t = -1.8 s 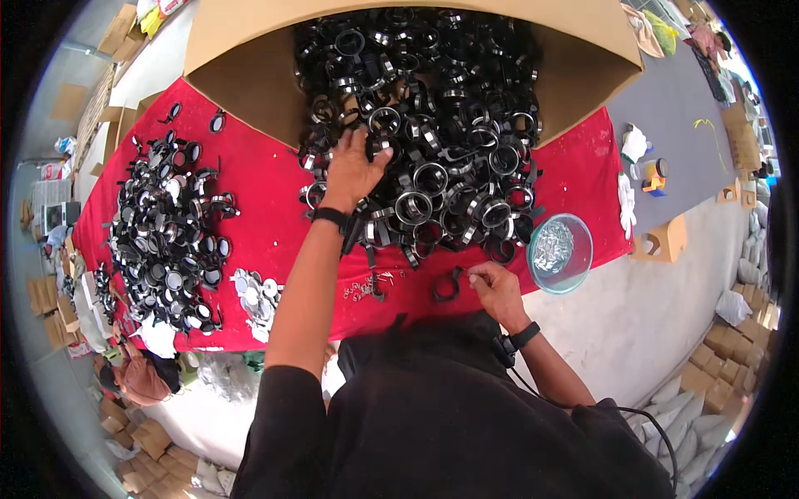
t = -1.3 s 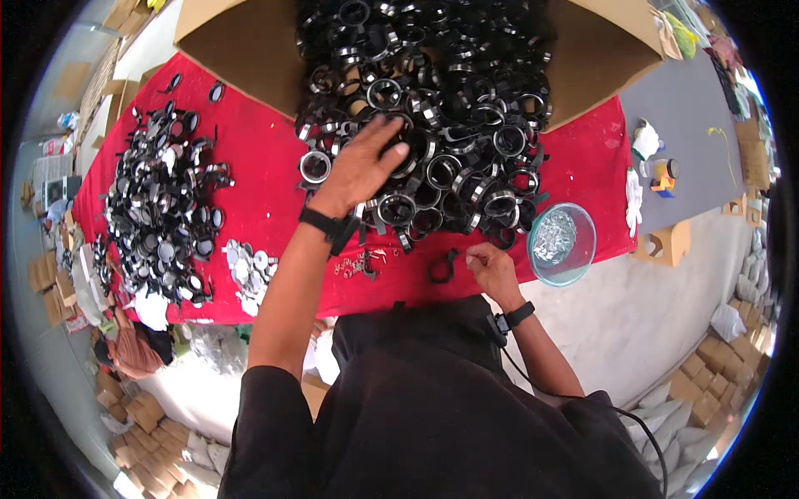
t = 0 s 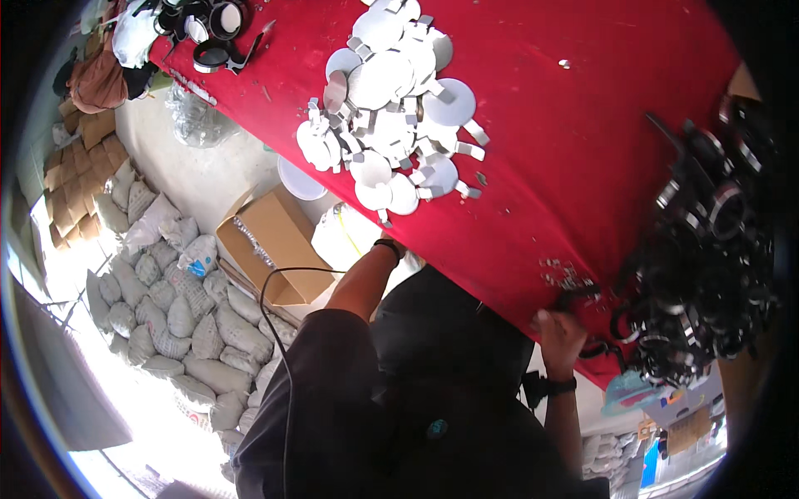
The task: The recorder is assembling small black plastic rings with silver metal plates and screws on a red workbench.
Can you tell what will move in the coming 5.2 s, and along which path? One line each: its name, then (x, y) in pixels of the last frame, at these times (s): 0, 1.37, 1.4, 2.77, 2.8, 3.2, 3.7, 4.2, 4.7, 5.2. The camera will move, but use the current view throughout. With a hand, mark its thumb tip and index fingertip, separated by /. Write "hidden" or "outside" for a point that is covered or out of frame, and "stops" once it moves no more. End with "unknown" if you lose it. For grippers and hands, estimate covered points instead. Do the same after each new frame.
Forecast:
black ring with handle and silver band: hidden (664, 249) (664, 249) (664, 249) (664, 249) (664, 249) (664, 249) (664, 254) (664, 258) (572, 240)
round silver plate with tab: hidden hidden hidden hidden hidden hidden hidden outside (389, 125) (456, 188)
black plastic handle piece: (568, 298) (583, 306) (584, 307) (605, 306) (605, 305) (612, 313) (602, 325) stops
left hand: (410, 227)/(413, 210) (407, 208)/(415, 192) (408, 207)/(417, 191) (366, 146)/(364, 117) (363, 141)/(360, 110) (366, 126)/(365, 97) (387, 51)/(395, 1) outside (389, 132)/(400, 105) (458, 184)/(475, 174)
right hand: (539, 314)/(538, 315) (540, 303)/(542, 307) (540, 302)/(541, 307) (596, 287)/(606, 286) (597, 289)/(606, 284) (602, 304)/(609, 296) (598, 311)/(617, 313) (596, 314)/(614, 318) (621, 266)/(628, 261) (551, 264)/(558, 245)

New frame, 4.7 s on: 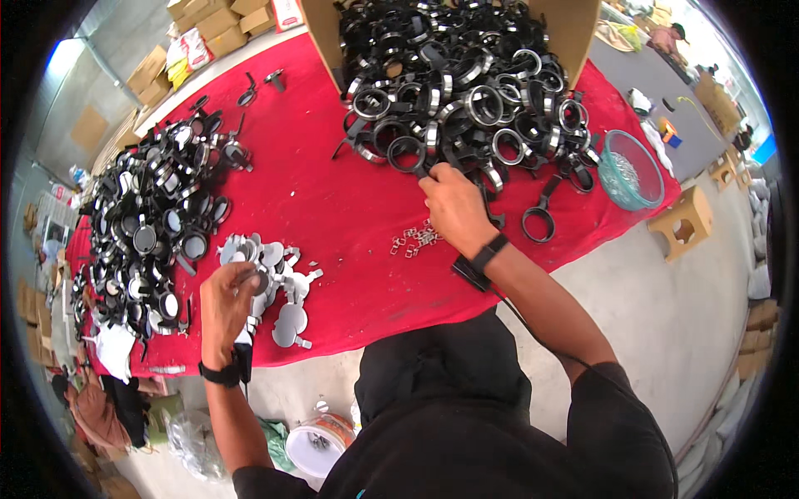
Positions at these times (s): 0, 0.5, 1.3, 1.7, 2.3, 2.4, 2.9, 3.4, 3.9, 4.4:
black ring with handle and silver band: (406, 153) (347, 216) (346, 258) (346, 258) (334, 256) (335, 255) (349, 255) (363, 256) stops
round silver plate with tab: (252, 281) (283, 264) (317, 261) (333, 273) (426, 276) (425, 276) (418, 269) (354, 252) (357, 250) (362, 253)
left hand: (253, 281)/(249, 268) (275, 256)/(283, 251) (299, 251)/(308, 255) (314, 269)/(327, 266) (333, 266)/(318, 244) (333, 265)/(320, 243) (345, 264)/(331, 243) (366, 268)/(338, 246) (369, 268)/(344, 246) (368, 272)/(355, 252)
right hand: (428, 193)/(426, 187) (381, 242)/(375, 236) (371, 298)/(379, 268) (355, 297)/(360, 279) (438, 292)/(439, 280) (436, 294)/(439, 282) (438, 283)/(440, 281) (374, 259)/(372, 252) (379, 262)/(377, 253) (378, 270)/(376, 261)

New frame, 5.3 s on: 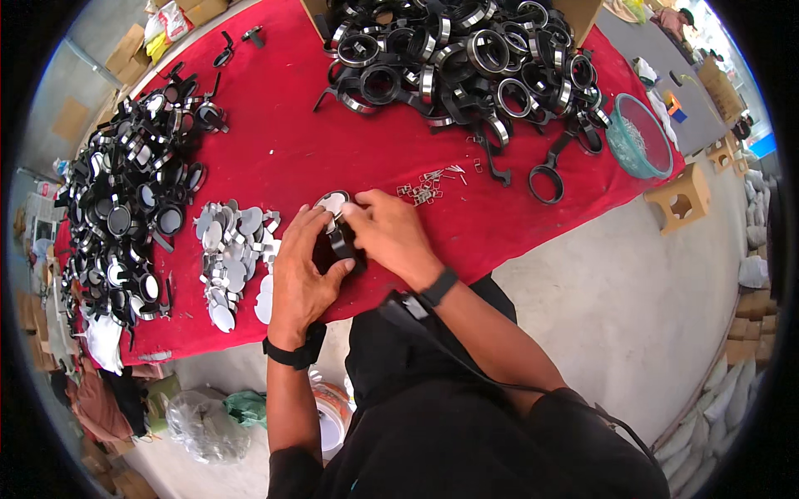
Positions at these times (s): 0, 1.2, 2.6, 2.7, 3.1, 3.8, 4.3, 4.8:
small metal pin: hidden hidden hidden hidden (459, 169) (398, 206) (355, 209) (346, 213)
left hand: (347, 266)/(327, 215) (356, 250)/(339, 202) (336, 225)/(336, 204) (337, 226)/(335, 205) (333, 225)/(333, 203) (334, 225)/(336, 201) stops
right hand: (352, 207)/(360, 208) (397, 223)/(387, 213) (385, 218)/(376, 203) (437, 194)/(433, 182) (464, 177)/(471, 174) (399, 208)/(393, 205) (358, 202)/(354, 208) (353, 203)/(357, 210)

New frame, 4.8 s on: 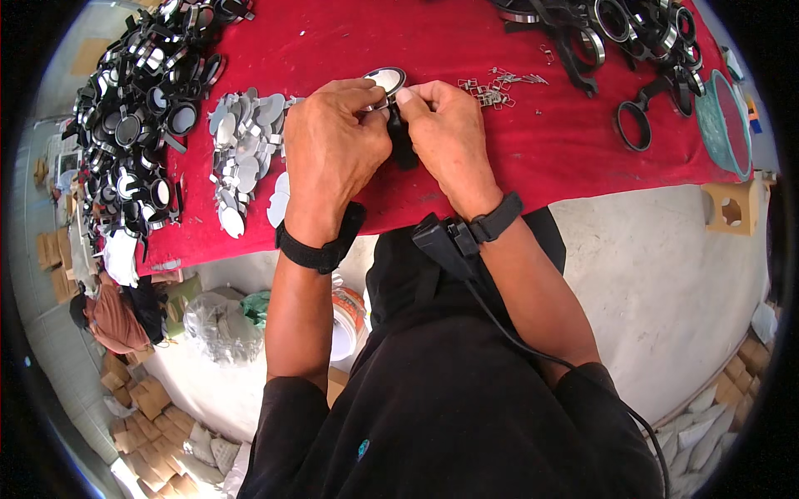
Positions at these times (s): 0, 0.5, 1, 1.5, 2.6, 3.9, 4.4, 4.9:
black plastic handle piece: (576, 74) (576, 74) (576, 74) (576, 74) (576, 74) (536, 86) (411, 82) (404, 97)
left hand: (372, 109)/(377, 90) (375, 111)/(376, 89) (379, 111)/(380, 88) (379, 108)/(381, 87) (367, 117)/(370, 93) (406, 149)/(386, 91) (418, 138)/(396, 90) (409, 128)/(397, 91)
right hand: (398, 93)/(402, 103) (401, 103)/(401, 103) (401, 106)/(400, 104) (401, 126)/(394, 100) (670, 128)/(673, 120) (547, 105)/(544, 88) (421, 115)/(429, 87) (413, 114)/(428, 107)

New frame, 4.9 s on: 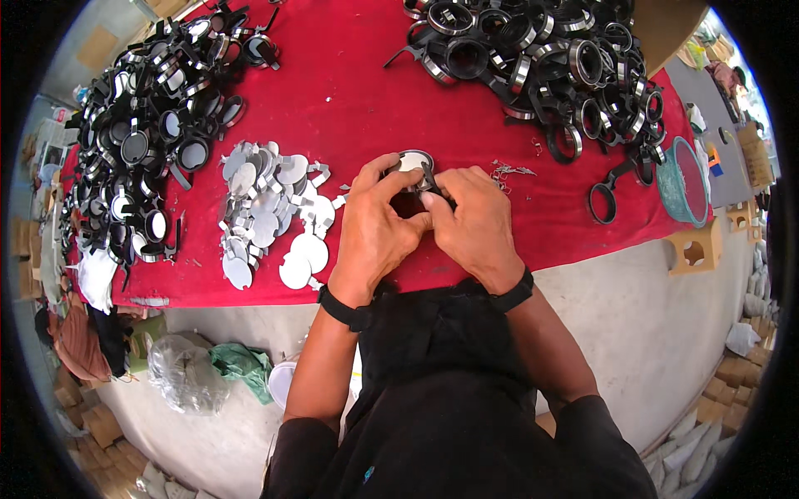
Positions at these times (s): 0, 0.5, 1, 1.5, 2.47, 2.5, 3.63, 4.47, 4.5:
black ring with handle and silver band: (413, 168) (428, 173) (276, 90) hidden hidden hidden hidden hidden hidden
round silver plate with tab: (412, 163) (425, 167) (275, 84) hidden hidden hidden hidden hidden hidden
black plastic handle piece: (428, 181) (519, 191) (517, 189) (521, 189) (544, 178) (544, 177) (559, 199) stops
black ring with handle and silver band: (437, 70) (437, 70) (437, 70) (437, 70) (408, 76) (399, 90) (418, 175) stops
round silver plate with tab: hidden hidden hidden hidden hidden hidden (294, 269) (378, 237) (386, 231)
left hand: (422, 206)/(417, 173) (405, 239)/(400, 149) (292, 132)/(285, 80) (289, 87)/(281, 67) (357, 78)/(358, 66) (350, 94)/(351, 82) (302, 277)/(272, 255) (393, 243)/(388, 230) (401, 239)/(395, 226)
right hand: (429, 195)/(442, 190) (516, 199)/(516, 196) (516, 199)/(514, 195) (513, 202)/(515, 197) (525, 186)/(534, 174) (525, 186)/(534, 174) (434, 221)/(447, 201) (425, 235)/(412, 229) (434, 232)/(419, 227)

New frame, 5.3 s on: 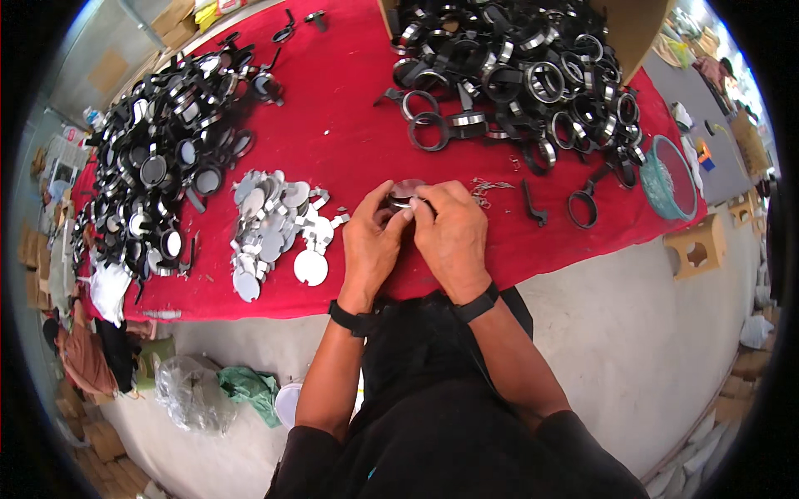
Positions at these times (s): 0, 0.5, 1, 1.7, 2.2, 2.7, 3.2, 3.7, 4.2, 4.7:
small wire spring: hidden hidden hidden hidden (478, 167) (427, 210) (406, 207) hidden hidden hidden
left hand: (408, 211)/(389, 184) (405, 213)/(396, 191) (389, 222)/(388, 199) (408, 251)/(392, 207) (410, 250)/(394, 207) (414, 234)/(400, 193) (404, 212)/(400, 193) stops
right hand: (418, 200)/(422, 192) (419, 211)/(424, 208) (412, 194)/(424, 189) (476, 171)/(481, 164) (484, 170)/(486, 166) (439, 206)/(429, 195) (424, 213)/(414, 205) (426, 208)/(420, 198) (512, 201)/(509, 191) (518, 183)/(517, 177)

